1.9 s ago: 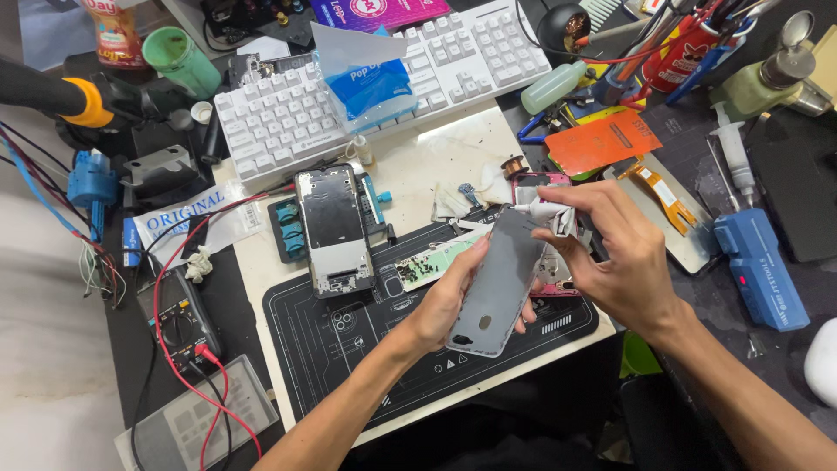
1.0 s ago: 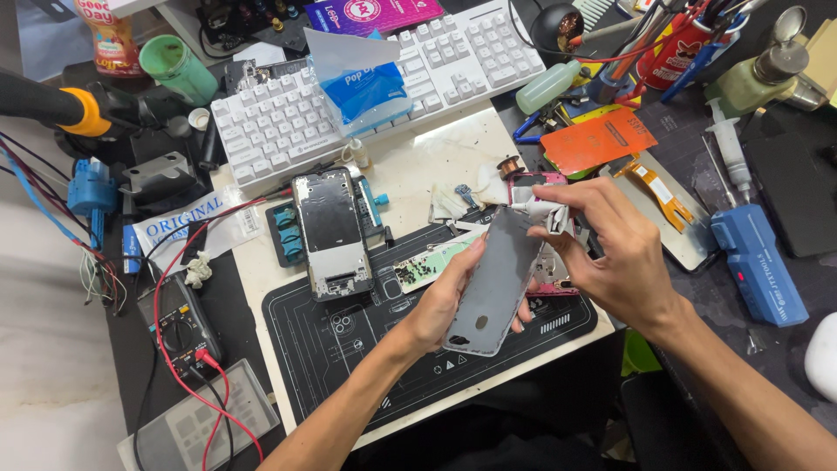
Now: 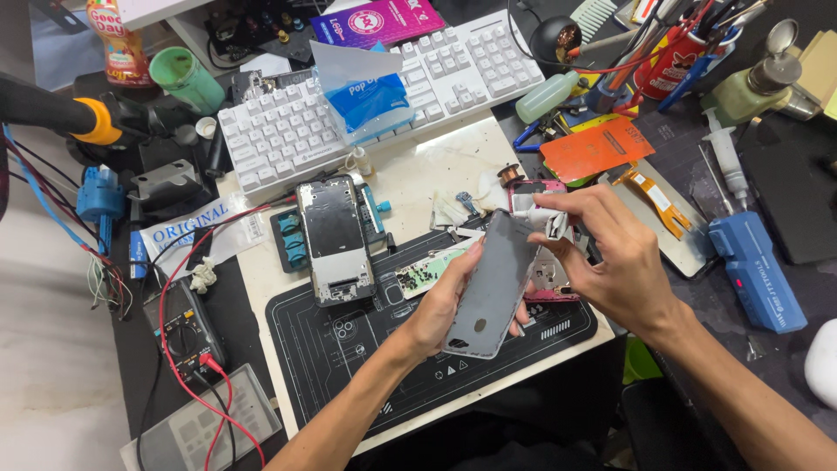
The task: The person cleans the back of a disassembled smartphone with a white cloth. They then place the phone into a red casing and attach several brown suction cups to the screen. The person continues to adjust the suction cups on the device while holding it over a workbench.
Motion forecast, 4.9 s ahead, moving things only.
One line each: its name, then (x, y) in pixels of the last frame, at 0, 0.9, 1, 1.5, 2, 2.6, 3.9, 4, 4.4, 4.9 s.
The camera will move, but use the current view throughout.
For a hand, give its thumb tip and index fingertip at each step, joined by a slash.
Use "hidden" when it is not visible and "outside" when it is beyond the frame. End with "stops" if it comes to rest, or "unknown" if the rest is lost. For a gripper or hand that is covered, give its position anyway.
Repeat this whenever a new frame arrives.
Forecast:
phone back cover, grey inside and red outside: (493, 284) (492, 284) (492, 284) (490, 282) (489, 280) (489, 281) (487, 277) (487, 277) (484, 274) (482, 271)
left hand: (476, 245)/(527, 254) (475, 244)/(524, 251) (474, 246)/(522, 249) (473, 243)/(522, 249) (471, 244)/(520, 246) (470, 242)/(522, 245) (465, 240)/(520, 243) (464, 240)/(518, 244) (461, 239)/(517, 241) (458, 238)/(514, 243)
right hand: (539, 240)/(542, 198) (537, 242)/(543, 201) (537, 241)/(543, 201) (537, 242)/(542, 200) (536, 242)/(544, 200) (542, 240)/(548, 198) (557, 235)/(553, 198) stops

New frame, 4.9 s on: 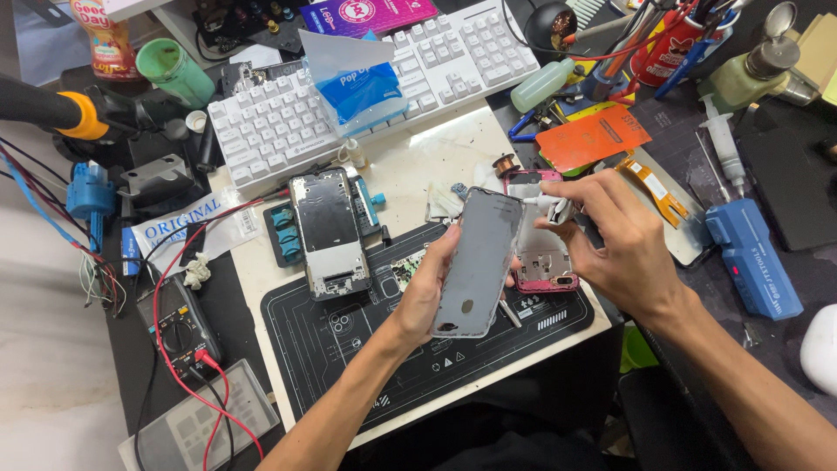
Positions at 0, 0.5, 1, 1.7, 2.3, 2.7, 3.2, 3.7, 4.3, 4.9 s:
crumpled white glue tube: (558, 209) (558, 209) (556, 211) (550, 216) (547, 220) (543, 222) (540, 224) (538, 226) (531, 231) (525, 236)
left hand: (452, 230)/(510, 234) (452, 229)/(509, 227) (451, 229)/(496, 209) (457, 230)/(493, 203) (458, 230)/(491, 201) (457, 230)/(491, 200) (455, 230)/(490, 199) (453, 224)/(489, 196) (448, 224)/(481, 194) (444, 219)/(479, 190)
right hand: (555, 224)/(549, 185) (557, 223)/(551, 186) (554, 226)/(548, 189) (551, 230)/(542, 192) (549, 233)/(539, 196) (547, 236)/(538, 198) (542, 238)/(538, 200) (539, 240)/(535, 204) (542, 246)/(529, 210) (532, 249)/(523, 214)

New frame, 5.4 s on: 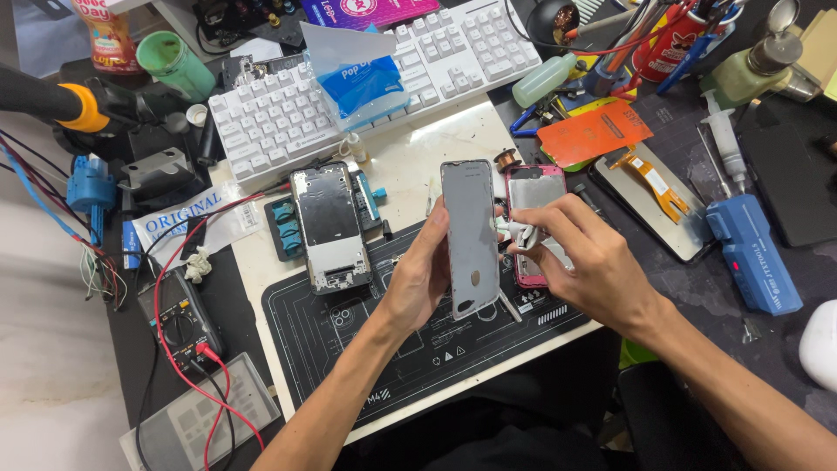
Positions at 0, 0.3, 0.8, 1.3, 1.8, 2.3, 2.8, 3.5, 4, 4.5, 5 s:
phone back cover, grey inside and red outside: (471, 238) (468, 236) (465, 232) (459, 229) (452, 225) (445, 220) (438, 216) (432, 211) (425, 208) stops
crumpled white glue tube: (523, 235) (521, 237) (519, 241) (516, 244) (514, 249) (512, 253) (509, 256) (507, 260) (503, 263) (498, 268) (493, 274)
left hand: (440, 210)/(478, 183) (437, 207)/(477, 185) (432, 206)/(470, 180) (420, 203)/(467, 180) (414, 202)/(462, 180) (403, 198)/(456, 182) (395, 193)/(443, 170) (387, 188)/(436, 166) (381, 186)/(431, 162) stops
right hand: (529, 248)/(517, 215) (530, 251)/(517, 217) (527, 256)/(514, 221) (521, 259)/(510, 227) (523, 264)/(508, 230) (524, 268)/(505, 231) (521, 270)/(503, 237) (519, 272)/(503, 239) (516, 276)/(499, 241) (517, 278)/(494, 246) (501, 285)/(486, 253)

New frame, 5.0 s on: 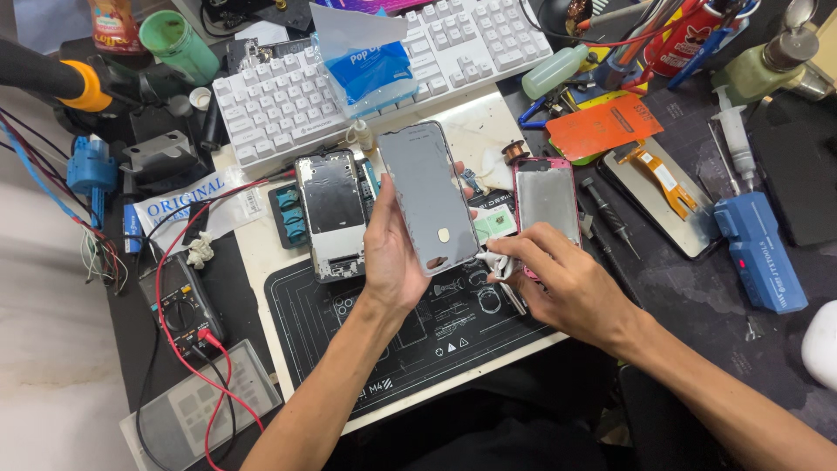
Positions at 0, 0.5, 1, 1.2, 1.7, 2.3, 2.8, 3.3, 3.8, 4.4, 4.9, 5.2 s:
phone back cover, grey inside and red outside: (429, 198) (432, 199) (434, 202) (436, 203) (444, 207) (455, 212) (466, 218) (472, 222) (479, 226) (486, 229) (491, 232) (493, 233)
crumpled white glue tube: (500, 266) (494, 270) (490, 276) (488, 278) (483, 285) (481, 295) (479, 299) (479, 295) (481, 287) (485, 281) (489, 277) (493, 274)
left hand: (384, 176)/(437, 152) (386, 178)/(442, 156) (390, 181)/(445, 160) (391, 182)/(447, 161) (397, 185)/(455, 164) (409, 189)/(468, 170) (412, 193)/(487, 184) (415, 193)/(493, 189) (430, 196)/(497, 187) (437, 199)/(503, 190) (441, 202)/(509, 194) (442, 202)/(508, 194)
right hand: (507, 278)/(493, 244) (506, 283)/(487, 248) (504, 288)/(481, 256) (502, 289)/(479, 257) (499, 299)/(475, 264) (497, 309)/(472, 274) (487, 315)/(466, 280) (490, 310)/(472, 274) (493, 306)/(473, 268) (495, 297)/(477, 260) (499, 292)/(482, 257) (503, 289)/(485, 251)

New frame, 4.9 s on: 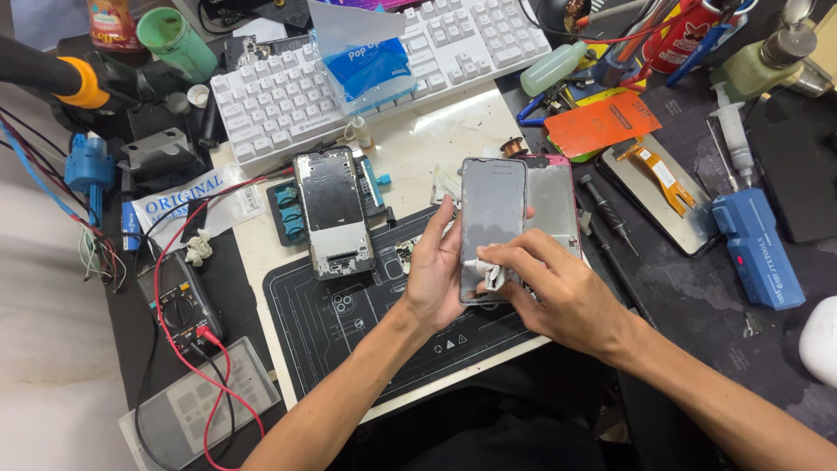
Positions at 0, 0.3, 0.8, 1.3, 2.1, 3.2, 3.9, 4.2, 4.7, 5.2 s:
phone back cover, grey inside and red outside: (493, 230) (496, 231) (501, 235) (506, 237) (509, 240) (515, 247) (519, 250) (519, 252) stops
crumpled white glue tube: (492, 276) (496, 273) (501, 267) (506, 262) (512, 252) (527, 241) (533, 232) (535, 230) (542, 225) (548, 219)
left hand: (443, 200)/(511, 193) (444, 201)/(511, 193) (449, 204)/(507, 199) (454, 206)/(511, 202) (461, 202)/(518, 202) (468, 212)/(524, 212) (472, 215)/(528, 214) (475, 214)/(535, 217) (480, 218)/(537, 224) (488, 226)/(540, 236)
right hand: (501, 291)/(484, 256) (506, 288)/(487, 250) (505, 283)/(493, 246) (513, 277)/(498, 239) (522, 264)/(508, 230) (527, 253)/(521, 217) (533, 243)/(527, 206) (532, 241)/(529, 205) (538, 237)/(539, 197) (551, 232)/(545, 193)

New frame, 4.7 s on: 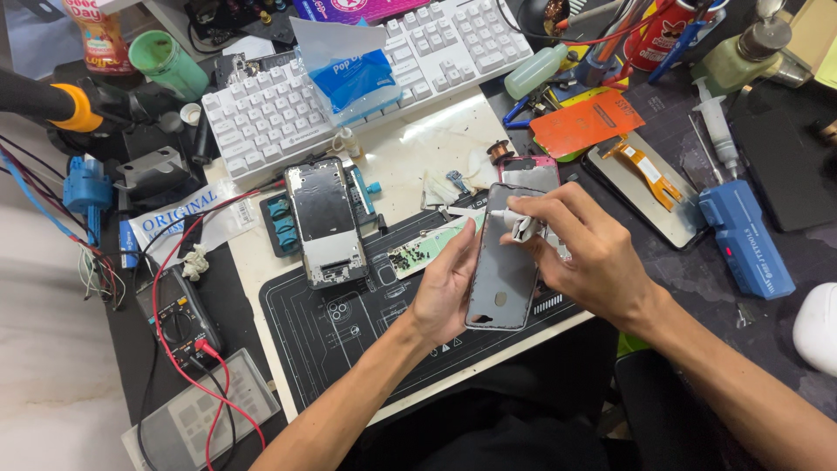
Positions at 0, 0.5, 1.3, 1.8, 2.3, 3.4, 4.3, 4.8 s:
phone back cover, grey inside and red outside: (506, 256) (508, 260) (511, 266) (514, 266) (512, 267) (393, 194) (535, 164) (635, 114)
crumpled white glue tube: (523, 228) (529, 222) (538, 215) (543, 213) (550, 206) (438, 124) (458, 126) (458, 126)
left hand: (464, 223)/(521, 226) (473, 231)/(525, 238) (480, 231)/(535, 240) (484, 231)/(539, 243) (483, 230)/(539, 234) (404, 201)/(400, 162) (557, 204)/(557, 202) (512, 193)/(497, 140)
right hand: (520, 240)/(517, 200) (533, 234)/(523, 196) (526, 227)/(532, 191) (536, 225)/(538, 187) (532, 221)/(544, 181) (434, 125)/(427, 96) (584, 257)/(567, 168) (651, 204)/(661, 106)

